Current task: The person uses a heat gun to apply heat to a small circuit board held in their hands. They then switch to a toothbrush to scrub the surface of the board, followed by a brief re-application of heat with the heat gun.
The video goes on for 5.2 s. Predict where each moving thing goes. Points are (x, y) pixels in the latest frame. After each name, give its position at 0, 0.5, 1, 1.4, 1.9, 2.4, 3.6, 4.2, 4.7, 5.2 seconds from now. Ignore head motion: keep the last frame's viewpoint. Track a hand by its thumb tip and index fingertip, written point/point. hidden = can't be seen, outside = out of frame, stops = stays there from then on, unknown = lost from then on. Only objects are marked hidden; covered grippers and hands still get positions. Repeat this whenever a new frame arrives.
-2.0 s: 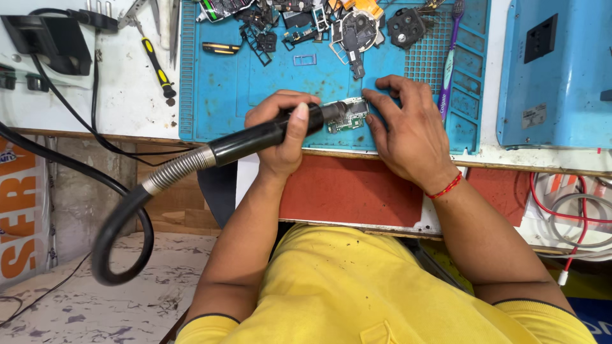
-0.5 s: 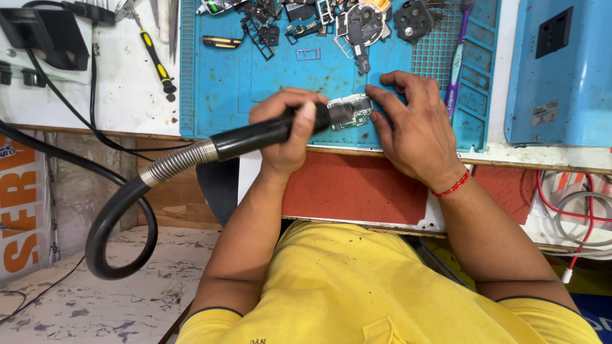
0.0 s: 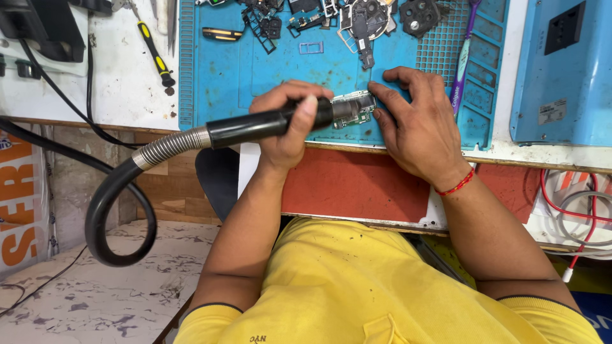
left hand: (313, 100)/(319, 98) (309, 97)/(315, 94) (316, 93)/(322, 91) (306, 88)/(311, 83) (312, 92)/(318, 89) (306, 92)/(313, 84) (310, 90)/(315, 84) (322, 103)/(325, 96) (321, 103)/(324, 95) (307, 88)/(312, 82)

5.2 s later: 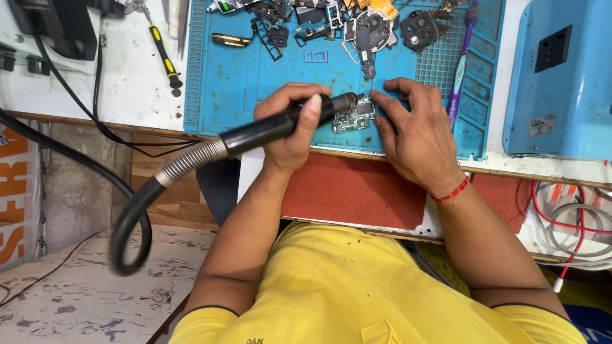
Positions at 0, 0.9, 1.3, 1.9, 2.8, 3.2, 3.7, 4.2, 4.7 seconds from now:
left hand: (313, 97)/(318, 92) (317, 104)/(323, 100) (317, 102)/(323, 98) (315, 99)/(318, 96) (309, 100)/(314, 96) (326, 111)/(329, 107) (323, 110)/(325, 104) (315, 106)/(318, 101) (307, 96)/(313, 93)

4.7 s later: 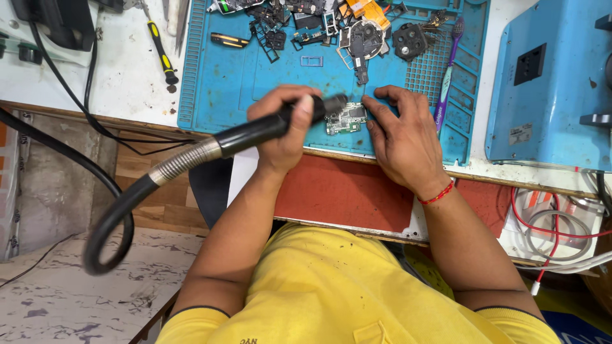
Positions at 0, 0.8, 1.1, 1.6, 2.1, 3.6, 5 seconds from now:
left hand: (305, 97)/(310, 96) (300, 95)/(306, 91) (314, 107)/(318, 105) (318, 112)/(322, 108) (310, 106)/(315, 103) (325, 114)/(325, 105) (305, 98)/(310, 94)

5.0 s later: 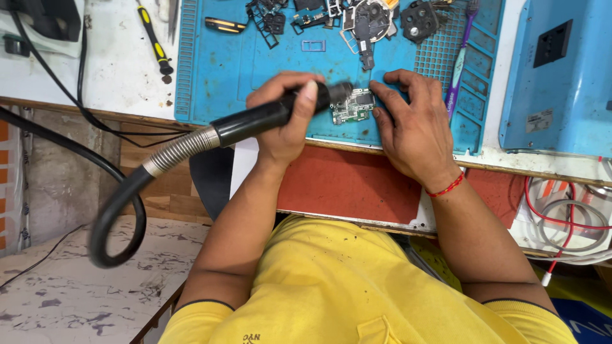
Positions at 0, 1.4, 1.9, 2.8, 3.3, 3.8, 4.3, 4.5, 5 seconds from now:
left hand: (308, 85)/(313, 81) (307, 84)/(312, 79) (316, 90)/(320, 85) (315, 89)/(319, 85) (320, 94)/(325, 87) (326, 101)/(328, 92) (318, 95)/(321, 86) (320, 98)/(323, 89) (315, 89)/(317, 83)

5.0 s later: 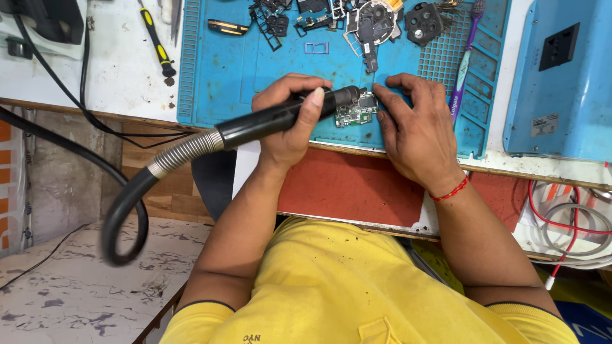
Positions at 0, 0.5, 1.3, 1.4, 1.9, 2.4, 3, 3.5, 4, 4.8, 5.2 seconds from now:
black heat gun with hose: (269, 121) (270, 119) (271, 125) (268, 126) (262, 126) (279, 124) (322, 150) (190, 86) (24, 34) (32, 27) (32, 27)
small green circuit board: (356, 109) (355, 109) (354, 108) (357, 108) (353, 111) (351, 109) (346, 103) (346, 103) (346, 103) (346, 103) (355, 95)
purple toothbrush: (465, 63) (465, 63) (465, 63) (465, 63) (465, 63) (465, 63) (465, 63) (465, 63) (465, 63) (451, 53) (441, 67)
left hand: (316, 91)/(318, 85) (321, 93)/(323, 86) (326, 103)/(326, 96) (314, 93)/(314, 88) (314, 96)/(316, 91) (321, 97)/(321, 87) (274, 190)/(283, 155) (137, 150)/(142, 126) outside (61, 84)/(91, 72) (346, 116)/(327, 79)
right hand: (379, 112)/(374, 87) (380, 114)/(375, 88) (379, 113)/(374, 86) (380, 113)/(375, 88) (381, 116)/(373, 87) (383, 122)/(382, 83) (349, 145)/(345, 118) (346, 139)/(373, 96) (341, 143)/(357, 95) (431, 84)/(459, 53) (443, 116)/(442, 86)

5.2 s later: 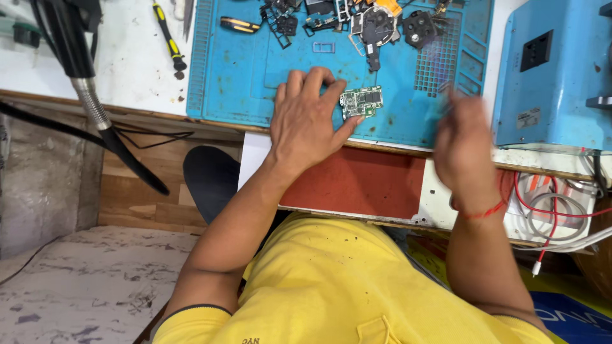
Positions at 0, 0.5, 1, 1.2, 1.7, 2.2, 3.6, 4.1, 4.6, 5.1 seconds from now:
small green circuit board: (361, 102) (360, 114) (356, 116) (357, 115) (361, 115) (361, 116) (348, 117) (357, 120) stops
purple toothbrush: (444, 76) (392, 115) (391, 129) (395, 124) (392, 144) (377, 151) (367, 122) (390, 150) (402, 128) (390, 125)
left hand: (361, 119)/(344, 85) (360, 138)/(345, 104) (359, 133)/(342, 102) (358, 132)/(343, 104) (361, 132)/(348, 98) (358, 132)/(347, 101) (358, 135)/(340, 89) (360, 133)/(340, 89) (359, 138)/(342, 112) (362, 136)/(345, 109)
right hand: (448, 120)/(447, 92) (414, 153)/(398, 121) (395, 165)/(396, 134) (401, 161)/(398, 128) (410, 174)/(395, 141) (387, 171)/(380, 140) (389, 148)/(378, 121) (403, 166)/(386, 133) (411, 162)/(402, 132) (410, 163)/(398, 127)

